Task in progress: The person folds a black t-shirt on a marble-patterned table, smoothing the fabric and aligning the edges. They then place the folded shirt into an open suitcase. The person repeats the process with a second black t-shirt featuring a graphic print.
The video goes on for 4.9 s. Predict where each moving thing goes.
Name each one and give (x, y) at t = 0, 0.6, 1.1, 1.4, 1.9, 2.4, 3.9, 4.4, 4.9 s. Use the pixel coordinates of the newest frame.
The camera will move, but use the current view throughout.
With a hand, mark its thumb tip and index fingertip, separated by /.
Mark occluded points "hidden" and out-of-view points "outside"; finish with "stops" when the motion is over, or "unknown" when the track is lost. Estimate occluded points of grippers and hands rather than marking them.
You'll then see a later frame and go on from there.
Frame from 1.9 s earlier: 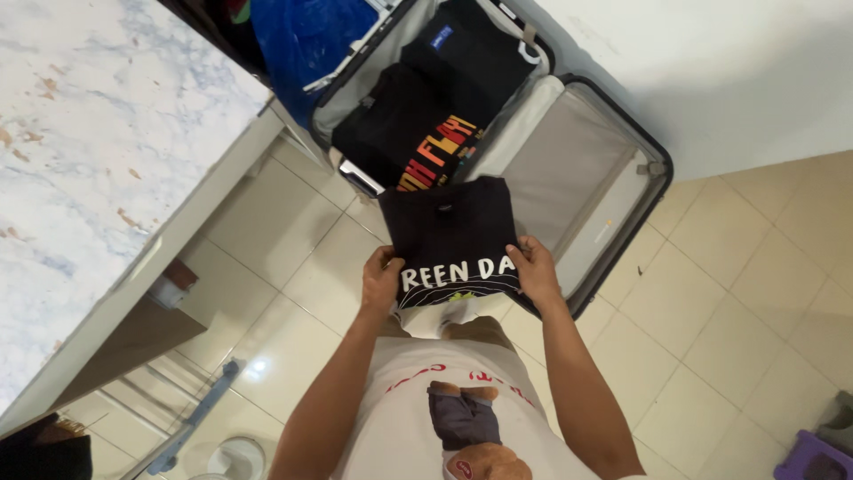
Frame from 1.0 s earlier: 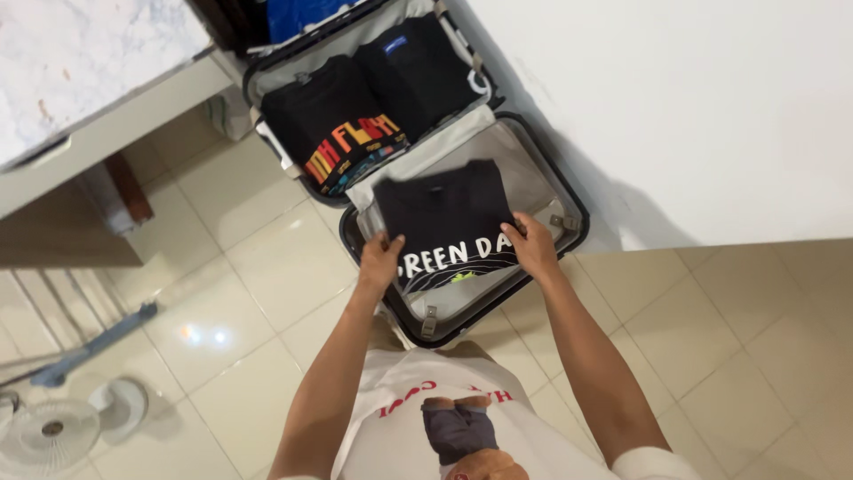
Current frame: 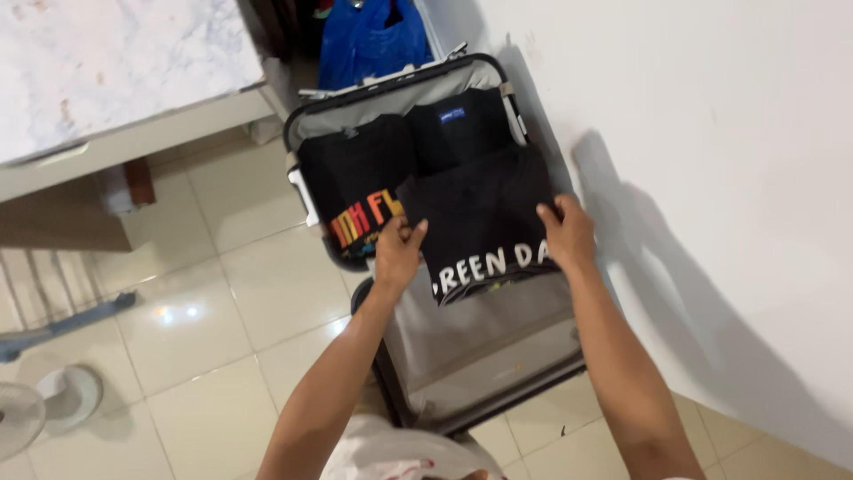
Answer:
black Green Day t-shirt: (482, 223) (492, 123) (484, 118) (487, 119) (489, 113) (488, 121) stops
left hand: (427, 220)/(424, 224) (434, 126)/(424, 129) (432, 124)/(419, 125) (431, 127)/(414, 113) (470, 133)/(446, 109) (472, 139)/(439, 113) (461, 126)/(428, 109) (475, 157)/(438, 138) (474, 159)/(438, 140)
right hand: (540, 206)/(555, 206) (541, 107)/(551, 108) (534, 107)/(544, 102) (535, 114)/(544, 102) (493, 108)/(503, 82) (496, 116)/(509, 88) (499, 123)/(509, 98) (489, 153)/(507, 132) (515, 172)/(528, 157)

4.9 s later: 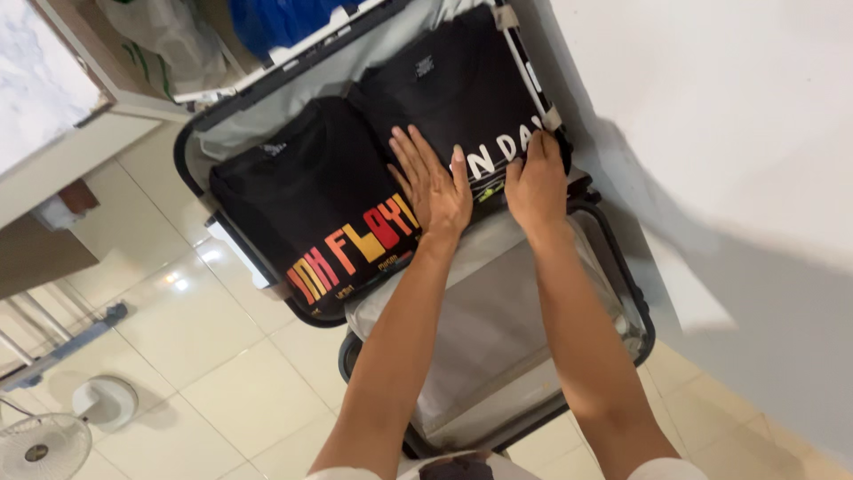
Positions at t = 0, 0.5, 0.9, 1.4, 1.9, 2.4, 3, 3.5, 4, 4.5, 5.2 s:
left hand: (459, 154)/(409, 132) (448, 135)/(396, 117) (443, 120)/(396, 101) (442, 119)/(393, 99) (443, 119)/(396, 98) (446, 121)/(396, 97) (443, 118)/(391, 95) (441, 124)/(388, 105) (463, 168)/(407, 161) (466, 171)/(413, 152) (456, 153)/(404, 132)
right hand: (520, 158)/(537, 131) (468, 129)/(464, 76) (455, 114)/(447, 97) (481, 89)/(481, 53) (479, 82)/(492, 29) (477, 82)/(489, 33) (480, 108)/(491, 62) (482, 123)/(492, 84) (501, 159)/(531, 129) (485, 159)/(488, 126) (468, 157)/(483, 102)

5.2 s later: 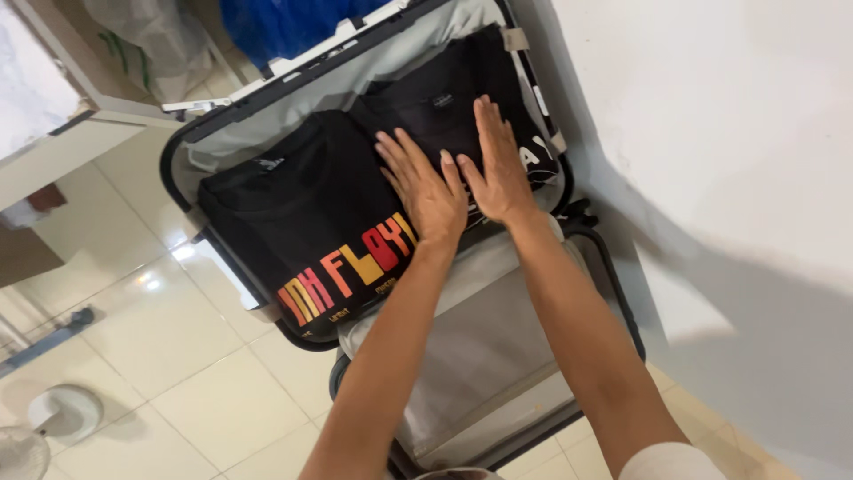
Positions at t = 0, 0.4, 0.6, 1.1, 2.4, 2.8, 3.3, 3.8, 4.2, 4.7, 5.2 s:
left hand: (449, 152)/(397, 128) (443, 136)/(390, 113) (440, 130)/(390, 108) (437, 125)/(388, 102) (462, 177)/(413, 154) (444, 139)/(399, 115) (446, 129)/(405, 100) (471, 147)/(423, 120) (330, 259)/(303, 223) (330, 230)/(277, 205) (313, 190)/(260, 170)
right hand: (461, 157)/(479, 102) (439, 132)/(447, 85) (451, 113)/(455, 101) (475, 74)/(484, 29) (470, 174)/(495, 131) (452, 139)/(451, 92) (486, 90)/(498, 44) (521, 150)/(534, 118) (418, 196)/(423, 153) (345, 227)/(355, 169) (333, 176)/(331, 117)

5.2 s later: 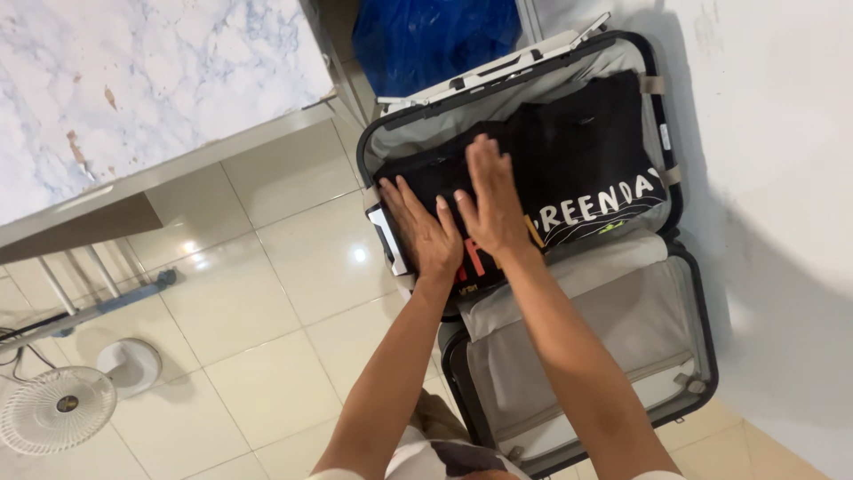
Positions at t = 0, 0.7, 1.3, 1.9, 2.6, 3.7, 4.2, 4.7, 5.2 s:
left hand: (442, 200)/(396, 179) (459, 307)/(411, 266) (220, 366)/(219, 339) outside outside unknown
right hand: (458, 190)/(472, 143) (434, 266)/(471, 220) (392, 353)/(414, 320) (77, 298)/(51, 264) outside outside unknown

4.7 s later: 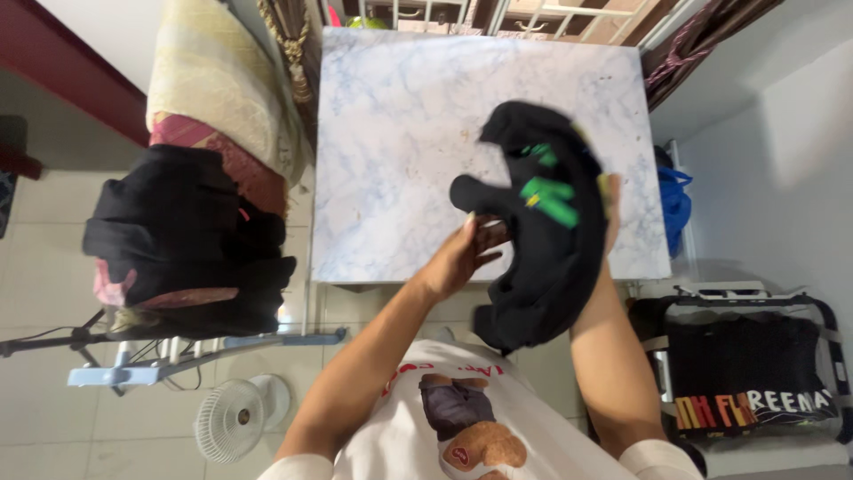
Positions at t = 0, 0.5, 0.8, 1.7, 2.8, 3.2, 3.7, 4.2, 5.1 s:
black Mexico 1986 t-shirt with blue face print: (549, 220) (590, 150) (534, 107) (488, 183) (484, 191) (479, 193) (487, 200) (484, 176) (516, 179)
left hand: (471, 219)/(502, 215) (502, 58)/(486, 55) (390, 68)/(375, 73) (431, 171)/(411, 142) (440, 168)/(482, 185) (462, 196)/(440, 192) (386, 148)/(379, 141) (418, 155)/(400, 126) (414, 115)/(393, 92)
right hand: (611, 192)/(571, 162) (700, 156)/(732, 106) (648, 32)/outside (518, 206)/(535, 180) (501, 192)/(489, 193) (562, 170)/(529, 176) (631, 120)/(633, 122) (543, 171)/(568, 149) (584, 189)/(607, 172)

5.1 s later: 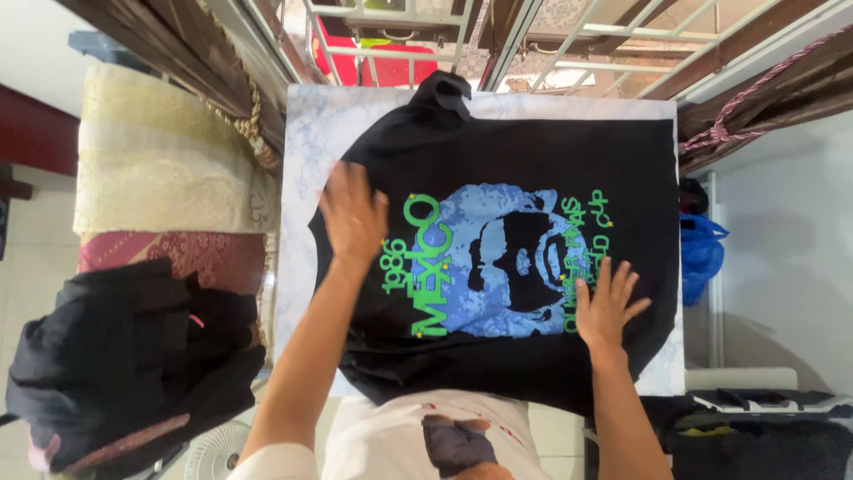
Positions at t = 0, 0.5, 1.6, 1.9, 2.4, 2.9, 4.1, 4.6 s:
black Mexico 1986 t-shirt with blue face print: (504, 257) (478, 231) (474, 208) (470, 218) (484, 251) (484, 253) (488, 222) (486, 223)
left hand: (381, 198)/(356, 170) (402, 153)/(383, 124) (438, 290)/(417, 256) (437, 303)/(418, 268) (442, 344)/(426, 309) (433, 322)/(415, 295) (408, 146)/(389, 117) (443, 181)/(415, 150)
right hand: (580, 279)/(609, 258) (531, 184)/(547, 153) (525, 280)/(547, 251) (547, 296)/(574, 271) (551, 340)/(581, 311) (557, 340)/(585, 311) (546, 141)/(571, 105) (517, 186)/(544, 148)

